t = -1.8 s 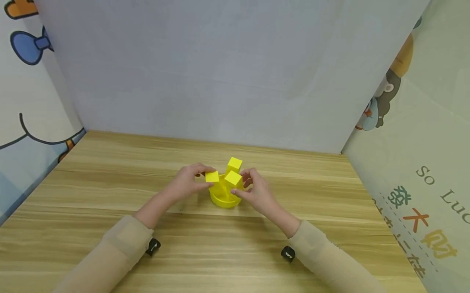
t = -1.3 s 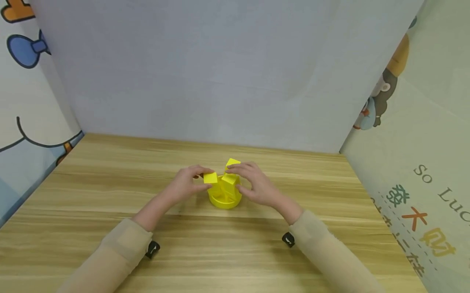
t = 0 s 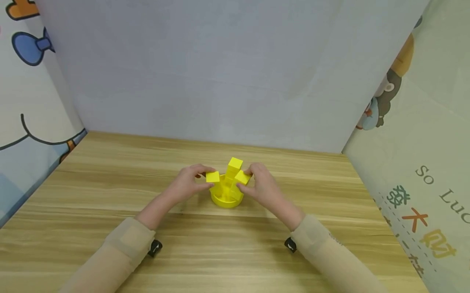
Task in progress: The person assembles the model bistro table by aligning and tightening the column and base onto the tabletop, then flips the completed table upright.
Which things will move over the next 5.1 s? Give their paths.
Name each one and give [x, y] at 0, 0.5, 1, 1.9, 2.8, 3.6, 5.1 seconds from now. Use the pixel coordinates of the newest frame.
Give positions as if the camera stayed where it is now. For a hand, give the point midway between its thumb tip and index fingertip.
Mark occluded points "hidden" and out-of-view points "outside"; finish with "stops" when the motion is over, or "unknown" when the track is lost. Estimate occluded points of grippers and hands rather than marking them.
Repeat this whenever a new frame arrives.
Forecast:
yellow table leg: [239, 181] [238, 184] [240, 184] [241, 190] [239, 191] [236, 192] [230, 186]
right hand: [238, 178] [239, 175] [239, 180] [240, 184] [238, 188] [235, 188] [228, 179]

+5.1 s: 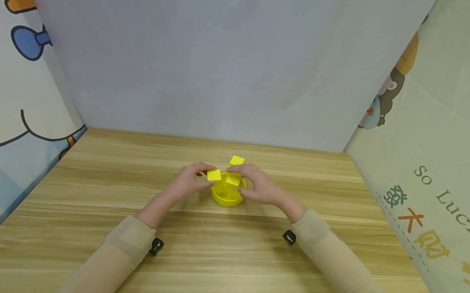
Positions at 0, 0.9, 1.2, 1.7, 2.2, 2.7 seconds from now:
yellow table leg: [232, 184] [237, 182] [239, 182] [239, 185] [242, 185] [243, 188]
right hand: [230, 178] [236, 177] [238, 178] [237, 178] [240, 181] [240, 184]

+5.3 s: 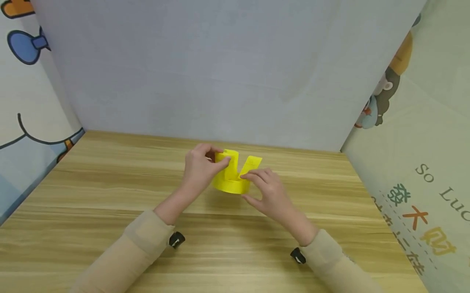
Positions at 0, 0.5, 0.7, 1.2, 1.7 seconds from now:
yellow round model table: [231, 181] [232, 183] [234, 183] [242, 177] [236, 180]
yellow table leg: [250, 168] [251, 168] [253, 169] [261, 161] hidden
left hand: [224, 157] [223, 156] [224, 154] [221, 171] [222, 182]
right hand: [239, 185] [239, 186] [242, 186] [254, 172] [247, 170]

